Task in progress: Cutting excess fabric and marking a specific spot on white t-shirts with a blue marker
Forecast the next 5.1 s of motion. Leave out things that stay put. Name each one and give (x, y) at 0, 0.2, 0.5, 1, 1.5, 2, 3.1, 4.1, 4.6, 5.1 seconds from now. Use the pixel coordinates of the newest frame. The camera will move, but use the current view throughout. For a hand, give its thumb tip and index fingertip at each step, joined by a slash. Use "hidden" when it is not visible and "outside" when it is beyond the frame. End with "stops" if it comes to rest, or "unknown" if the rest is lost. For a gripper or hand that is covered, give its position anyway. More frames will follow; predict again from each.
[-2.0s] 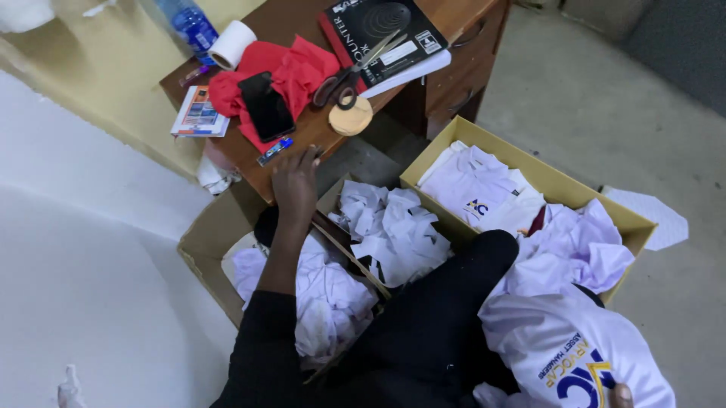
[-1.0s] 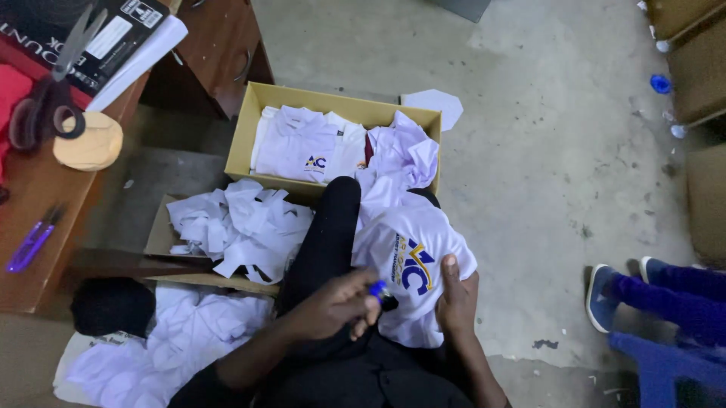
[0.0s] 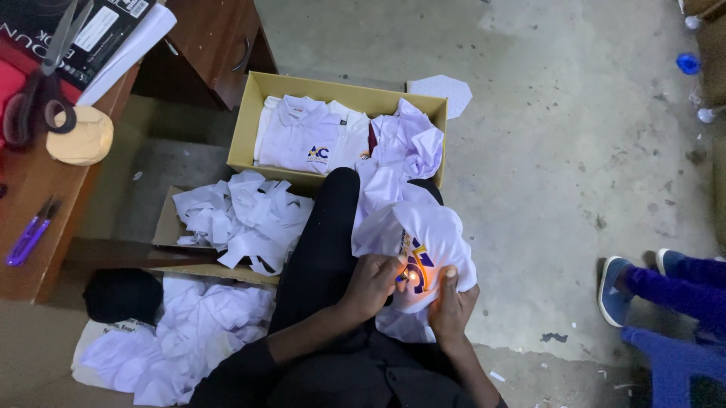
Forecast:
white embroidered t-shirt: (417, 255) (416, 256) (418, 257) (416, 262) (416, 265) (406, 255) (349, 245) (376, 254) (401, 258) (398, 269)
blue lighter: (399, 275) (401, 277) (401, 276) (396, 252) (371, 243) (370, 235) (319, 293) (413, 319) (36, 198) (21, 197)
purple thread snips: (32, 235) (32, 235) (32, 235) (32, 235) (32, 235) (32, 235) (32, 235) (32, 235) (32, 235) (46, 211)
left hand: (403, 257)/(400, 290) (404, 256)/(399, 288) (405, 256)/(402, 289) (424, 271)/(398, 240) (394, 254)/(387, 259) (368, 253)/(381, 241) (331, 312)/(323, 306) (415, 331)/(418, 324) (47, 196)/(15, 184) (36, 213)/(14, 211)
right hand: (452, 267)/(437, 278) (451, 268)/(435, 272) (452, 267)/(432, 277) (459, 254)/(439, 239) (448, 257)/(431, 234) (441, 240)/(414, 233) (464, 279)/(432, 266) (422, 247)/(413, 236) (401, 276)/(410, 237) (424, 271)/(414, 258)

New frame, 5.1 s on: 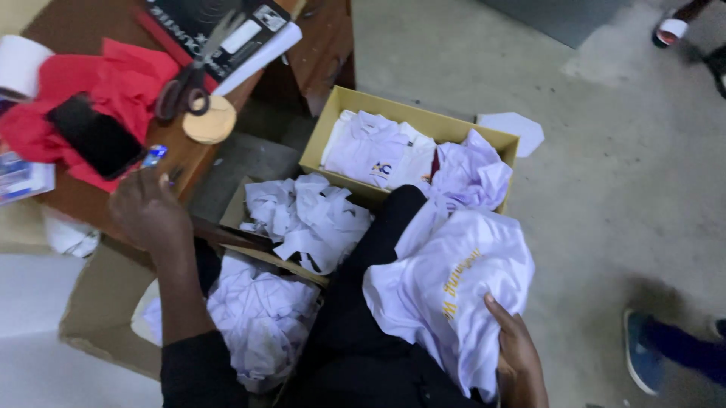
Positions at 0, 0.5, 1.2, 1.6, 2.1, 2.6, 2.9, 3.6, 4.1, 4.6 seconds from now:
white embroidered t-shirt: (456, 289) (458, 282) (470, 276) (469, 276) (468, 275) (474, 277) (475, 276) (473, 283) (467, 271) (469, 273)
purple thread snips: (168, 178) (333, 237) (441, 308) (441, 303) (446, 312) (451, 299) (444, 301) (442, 290) (441, 215) (438, 228)
left hand: (162, 179)/(148, 174) (323, 244)/(337, 241) (443, 311)/(457, 294) (443, 308)/(456, 293) (449, 316)/(464, 299) (454, 302)/(469, 285) (458, 322)/(475, 282) (464, 311)/(470, 277) (481, 216)/(464, 227) (470, 240)/(448, 247)
right hand: (484, 295)/(472, 281) (478, 291)/(472, 280) (460, 296)/(482, 273) (459, 301)/(477, 277) (466, 303)/(476, 280) (466, 319)/(478, 286) (457, 323)/(470, 292) (480, 345)/(484, 288) (474, 303)/(472, 281) (531, 292)/(506, 283)

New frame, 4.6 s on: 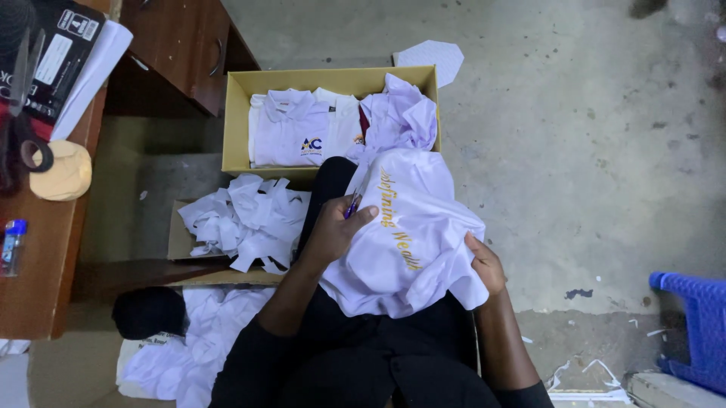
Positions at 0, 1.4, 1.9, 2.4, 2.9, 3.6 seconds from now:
purple thread snips: (354, 204) (409, 266) (411, 261) (403, 255) (404, 268) (407, 269)
left hand: (383, 208)/(365, 223) (412, 274)/(421, 248) (410, 268)/(418, 247) (410, 263)/(415, 239) (409, 278)/(416, 257) (410, 277)/(417, 254)
right hand: (471, 230)/(448, 228) (429, 253)/(426, 231) (430, 254)/(424, 239) (416, 272)/(417, 238) (423, 257)/(423, 233) (426, 256)/(423, 242)

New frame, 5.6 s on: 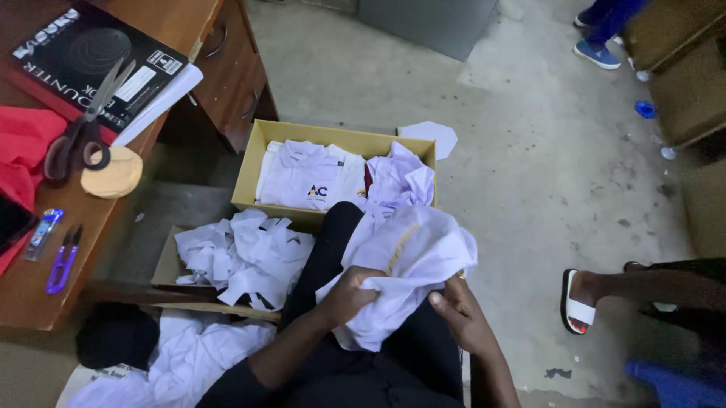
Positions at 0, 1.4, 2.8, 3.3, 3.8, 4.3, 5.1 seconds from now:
white embroidered t-shirt: (399, 263) (396, 276) (386, 251) (378, 244) (393, 253) (380, 248) (381, 247)
large black-handled scissors: (90, 117) (90, 117) (90, 117) (90, 117) (90, 117) (85, 106) (285, 249)
white backing fabric strip: hidden (448, 297) (405, 266) (404, 260) (408, 248) (401, 251) (436, 232)
left hand: (379, 296)/(402, 286) (367, 245)/(369, 244) (379, 182)/(383, 182) (380, 294)/(394, 289) (350, 251)/(354, 248) (72, 143)/(55, 145) (284, 266)/(292, 257)
right hand: (435, 292)/(429, 258) (463, 280)/(455, 283) (426, 279)/(442, 298) (441, 290)/(421, 273) (411, 283)/(414, 272) (399, 308)/(401, 290) (431, 250)/(421, 247)

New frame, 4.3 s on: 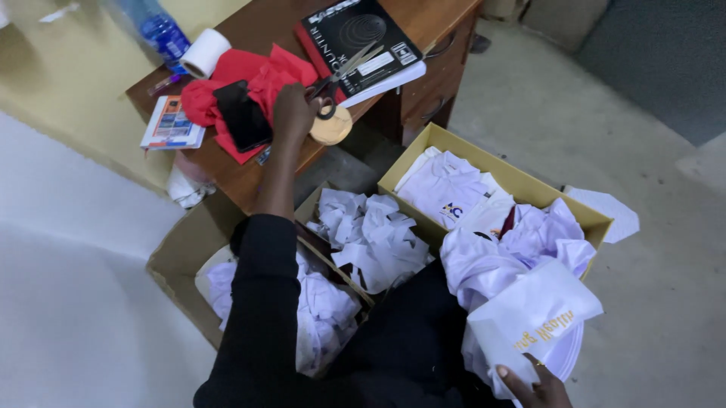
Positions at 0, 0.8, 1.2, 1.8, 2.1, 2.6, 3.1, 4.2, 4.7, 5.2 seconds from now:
white embroidered t-shirt: (510, 300) (524, 302) (524, 300) (514, 296) (513, 299) (517, 306) (514, 303) (497, 295) (495, 291) (504, 283)
large black-handled scissors: (336, 76) (430, 253) (471, 345) (496, 337) (492, 337) (451, 338) (429, 351) (456, 349) (472, 335) (479, 339)
white backing fabric strip: (533, 317) (599, 322) (605, 329) (577, 328) (585, 326) (566, 333) (562, 339) (533, 356) (534, 355) (547, 346)
left hand: (320, 100)/(309, 97) (424, 268)/(435, 263) (428, 368)/(428, 360) (465, 367)/(463, 359) (460, 359)/(453, 351) (407, 334)/(409, 332) (396, 363)/(392, 364) (430, 373)/(424, 371) (447, 356)/(441, 349) (451, 362)/(443, 348)
right hand: (504, 371)/(512, 355) (586, 337)/(570, 327) (587, 338)/(575, 328) (538, 339)/(532, 363) (551, 347)/(546, 336) (554, 351)/(544, 337) (537, 360)/(535, 350) (468, 390)/(465, 384) (470, 387)/(467, 393) (524, 345)/(533, 337)

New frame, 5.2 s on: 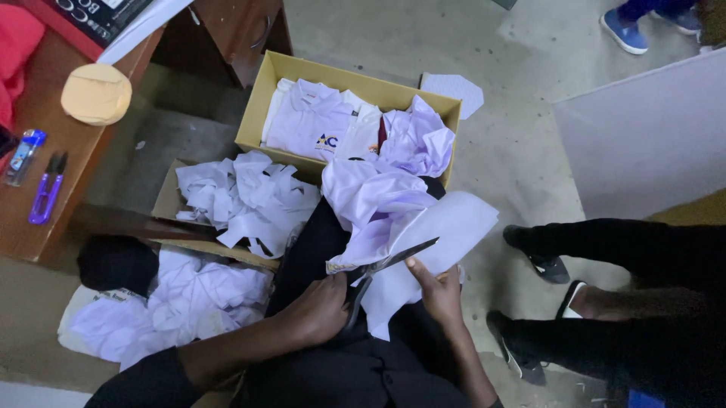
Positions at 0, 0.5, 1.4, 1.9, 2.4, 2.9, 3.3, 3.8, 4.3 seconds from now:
white embroidered t-shirt: (374, 210) (376, 211) (391, 222) (394, 227) (395, 235) (399, 237) (398, 233) (392, 224) (399, 228)
large black-handled scissors: (372, 270) (373, 264) (362, 269) (360, 267) (361, 294) (348, 305) (366, 295) (376, 273) (327, 204)
white backing fabric strip: (425, 252) (417, 264) (423, 296) (433, 305) (419, 334) (418, 333) (400, 334) (395, 326) (318, 282)
left hand: (353, 303)/(344, 293) (358, 304)/(355, 299) (313, 275)/(318, 271) (333, 300)/(337, 294) (321, 311)/(324, 311) (309, 319)/(301, 316) (334, 309)/(331, 305) (347, 298)/(338, 293) (351, 244)/(333, 232)
right hand: (407, 261)/(413, 247) (387, 283)/(391, 268) (459, 253)/(451, 256) (491, 284)/(476, 279) (446, 291)/(443, 291) (441, 288)/(439, 291) (415, 294)/(411, 288) (408, 293)/(404, 285) (362, 216)/(366, 212)

